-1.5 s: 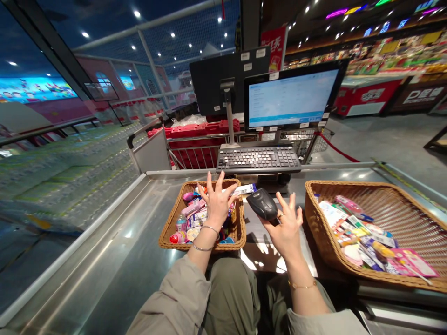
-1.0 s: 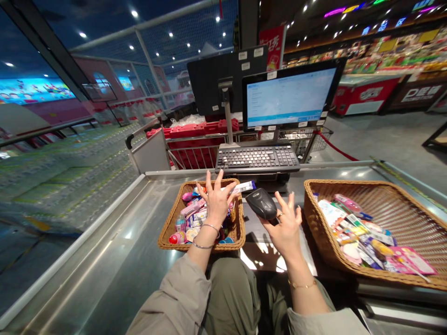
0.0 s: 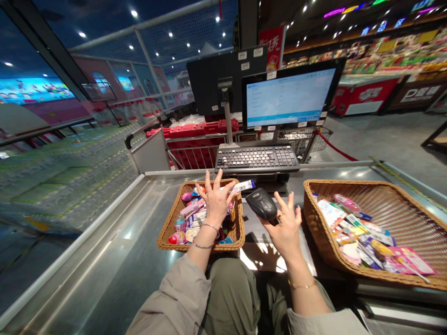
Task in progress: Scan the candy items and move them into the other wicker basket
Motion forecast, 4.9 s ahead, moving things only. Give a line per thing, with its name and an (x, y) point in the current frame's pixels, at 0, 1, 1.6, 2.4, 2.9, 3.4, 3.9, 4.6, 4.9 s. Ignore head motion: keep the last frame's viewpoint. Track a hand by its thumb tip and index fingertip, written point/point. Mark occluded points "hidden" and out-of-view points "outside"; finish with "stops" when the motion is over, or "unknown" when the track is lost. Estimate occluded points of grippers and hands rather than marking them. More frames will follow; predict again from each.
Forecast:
black handheld barcode scanner: (262, 205) (261, 205) (266, 204) (299, 200) (322, 202) (348, 205) (365, 210) (313, 202) (282, 211)
white candy stick pack with purple end: hidden (242, 185) (246, 185) (273, 179) (293, 179) (317, 185) (347, 195) (360, 252) (360, 252)
right hand: (261, 215)/(264, 213) (261, 217)/(263, 213) (264, 215)/(268, 211) (295, 212)/(299, 205) (310, 210)/(324, 202) (328, 210)/(369, 202) (340, 211)/(399, 211) (306, 212)/(313, 205) (282, 217)/(285, 211)

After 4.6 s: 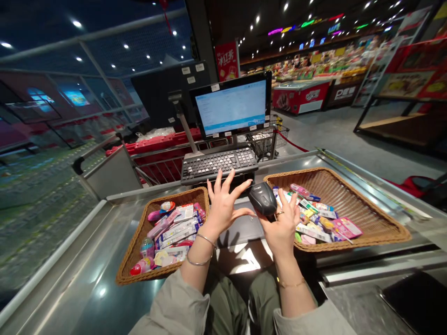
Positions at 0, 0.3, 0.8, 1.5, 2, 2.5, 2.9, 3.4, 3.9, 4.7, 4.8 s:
black handheld barcode scanner: (263, 199) (242, 212) (231, 215) (226, 211) (225, 212) (226, 205) (223, 206) (220, 209) (213, 216) stops
left hand: (254, 211)/(248, 182) (236, 226)/(244, 195) (224, 226)/(234, 201) (219, 223)/(229, 196) (221, 224)/(228, 196) (194, 214)/(193, 201) (184, 228)/(182, 215) (179, 236)/(180, 231) (179, 234)/(184, 232) (179, 238)/(184, 229) (180, 234)/(186, 225)
right hand: (259, 210)/(265, 201) (241, 218)/(244, 212) (232, 223)/(233, 210) (227, 222)/(229, 207) (225, 222)/(228, 209) (229, 217)/(232, 206) (226, 219)/(228, 207) (222, 221)/(225, 210) (214, 227)/(216, 217) stops

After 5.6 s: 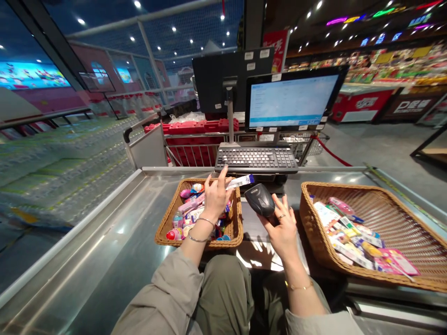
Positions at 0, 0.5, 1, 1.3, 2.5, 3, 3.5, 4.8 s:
black handheld barcode scanner: (261, 201) (263, 200) (264, 200) (264, 200) (270, 200) (275, 198) (290, 198) (347, 207)
white candy stick pack with purple end: (239, 182) (245, 180) (249, 180) (249, 180) (254, 179) (259, 179) (273, 177) (319, 185)
left hand: (233, 187)/(228, 167) (239, 184)/(235, 166) (242, 184)/(239, 165) (243, 184)/(240, 166) (246, 184)/(243, 165) (252, 183)/(249, 163) (265, 182)/(264, 160) (313, 182)/(328, 161)
right hand: (260, 215)/(264, 203) (263, 214)/(266, 202) (266, 214)/(268, 203) (266, 214)/(268, 204) (269, 214)/(272, 201) (276, 213)/(279, 203) (291, 214)/(296, 204) (331, 215)/(359, 211)

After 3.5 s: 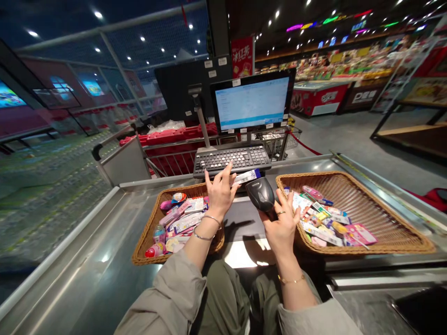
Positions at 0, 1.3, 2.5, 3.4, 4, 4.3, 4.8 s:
black handheld barcode scanner: (261, 195) (307, 196) (270, 195) (239, 205) (233, 210) (233, 210) (230, 211)
white candy stick pack with purple end: (246, 177) (284, 179) (323, 215) stops
white candy stick pack with purple end: hidden hidden hidden (197, 222) (197, 222) (196, 219) (196, 208)
left hand: (238, 183)/(232, 162) (279, 177)/(286, 156) (208, 206)/(206, 192) (191, 224)/(191, 218) (190, 226)/(190, 219) (191, 225)/(190, 220) (190, 218)/(188, 212)
right hand: (263, 209)/(267, 199) (295, 205)/(317, 197) (262, 208)/(273, 197) (241, 218)/(243, 207) (236, 222)/(238, 212) (235, 222)/(237, 211) (232, 224)/(233, 211)

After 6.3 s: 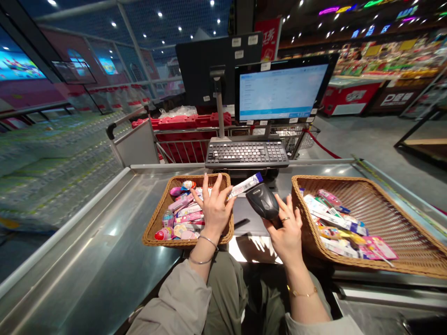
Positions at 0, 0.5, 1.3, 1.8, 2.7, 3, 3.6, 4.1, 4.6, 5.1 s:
black handheld barcode scanner: (263, 202) (265, 201) (265, 202) (264, 201) (266, 201) (275, 199) (297, 197) (333, 202) (356, 208) (373, 214)
white candy stick pack with purple end: (246, 185) (248, 183) (248, 181) (248, 181) (248, 180) (252, 180) (276, 177) (304, 177) (325, 181) (343, 187)
left hand: (234, 195)/(233, 189) (235, 193)/(234, 186) (237, 192)/(235, 185) (237, 191)/(235, 184) (237, 190)/(236, 185) (241, 190)/(239, 183) (262, 189)/(259, 182) (284, 187)/(283, 180) (304, 190)/(302, 182) (320, 192)/(321, 184)
right hand: (266, 217)/(267, 204) (267, 216)/(268, 205) (268, 217)/(269, 205) (267, 218)/(269, 205) (267, 217)/(271, 204) (274, 215)/(277, 206) (292, 213)/(299, 204) (317, 212)/(334, 207) (335, 216)/(361, 214) (348, 218)/(359, 222)

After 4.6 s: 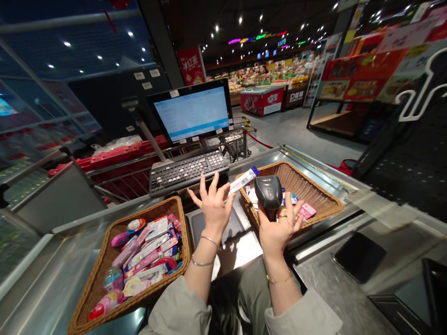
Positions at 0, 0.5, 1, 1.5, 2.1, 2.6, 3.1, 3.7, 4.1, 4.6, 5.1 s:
black handheld barcode scanner: (269, 194) (280, 194) (275, 195) (229, 202) (198, 217) (194, 222) stops
white candy stick pack with purple end: (243, 181) (257, 180) (256, 216) stops
white candy stick pack with purple end: hidden hidden hidden hidden hidden (156, 245) (156, 245) (156, 245) (156, 245) (157, 236) (165, 224)
left hand: (233, 192)/(231, 186) (246, 189)/(246, 182) (232, 197)/(228, 183) (180, 224)/(175, 211) (149, 244)/(142, 229) (147, 253)/(145, 238) (150, 256)/(148, 248) (149, 260)/(149, 251) (148, 261)/(151, 253) (148, 246)/(147, 242) (155, 234)/(154, 230)
right hand: (258, 206)/(273, 196) (267, 204)/(275, 203) (261, 204)/(273, 202) (224, 218)/(232, 207) (199, 232)/(204, 223) (193, 236)/(199, 227) stops

